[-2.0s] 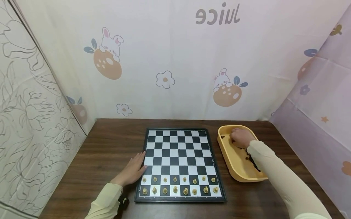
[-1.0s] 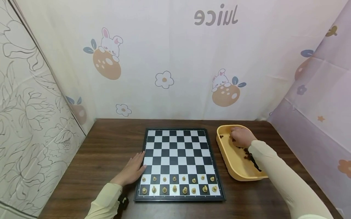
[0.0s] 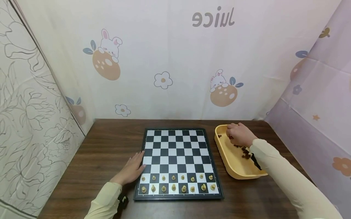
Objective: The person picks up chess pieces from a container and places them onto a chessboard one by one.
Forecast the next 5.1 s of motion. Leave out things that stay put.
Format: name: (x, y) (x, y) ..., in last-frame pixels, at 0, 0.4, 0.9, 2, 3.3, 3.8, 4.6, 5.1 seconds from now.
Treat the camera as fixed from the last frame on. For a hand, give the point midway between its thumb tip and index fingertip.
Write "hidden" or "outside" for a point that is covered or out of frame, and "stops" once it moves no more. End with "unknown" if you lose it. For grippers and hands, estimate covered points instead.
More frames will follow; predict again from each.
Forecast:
dark brown chess knight: (231, 137) (229, 135) (226, 132) (202, 128) (193, 129) stops
right hand: (237, 139) (235, 136) (230, 134) (207, 130) (198, 131) stops

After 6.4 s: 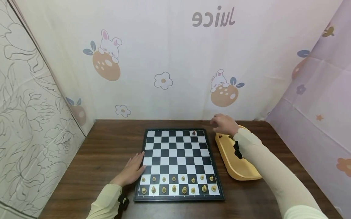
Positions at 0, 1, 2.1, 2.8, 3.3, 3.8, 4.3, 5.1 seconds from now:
dark brown chess pawn: hidden hidden hidden hidden hidden (231, 137) (229, 133) (216, 130)
right hand: (218, 127) (236, 136) (244, 144) (244, 143) (243, 143) (239, 140) (234, 136) (221, 132)

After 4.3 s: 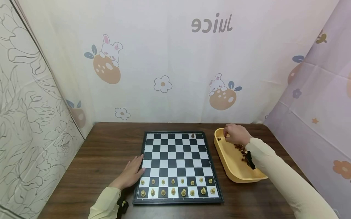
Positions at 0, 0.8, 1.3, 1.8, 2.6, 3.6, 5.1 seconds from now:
dark brown chess pawn: (227, 136) (215, 133) (203, 134) (198, 136) (196, 138) (195, 140) (193, 141)
right hand: (232, 138) (220, 135) (208, 136) (203, 139) (198, 141) (199, 142) (233, 138)

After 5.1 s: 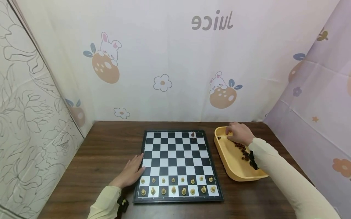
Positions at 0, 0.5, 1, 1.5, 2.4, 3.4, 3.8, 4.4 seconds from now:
dark brown chess rook: hidden hidden hidden hidden hidden (241, 152) (236, 150) (230, 140)
right hand: (233, 137) (241, 141) (245, 148) (248, 154) (250, 158) (247, 153) (246, 149) (239, 141)

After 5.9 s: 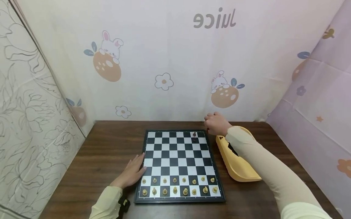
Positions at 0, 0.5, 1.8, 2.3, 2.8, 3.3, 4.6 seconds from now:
dark brown chess rook: (208, 130) (204, 132) hidden (201, 134) stops
right hand: (213, 131) (210, 133) (208, 132) (221, 128) (232, 132) (239, 137) (245, 144)

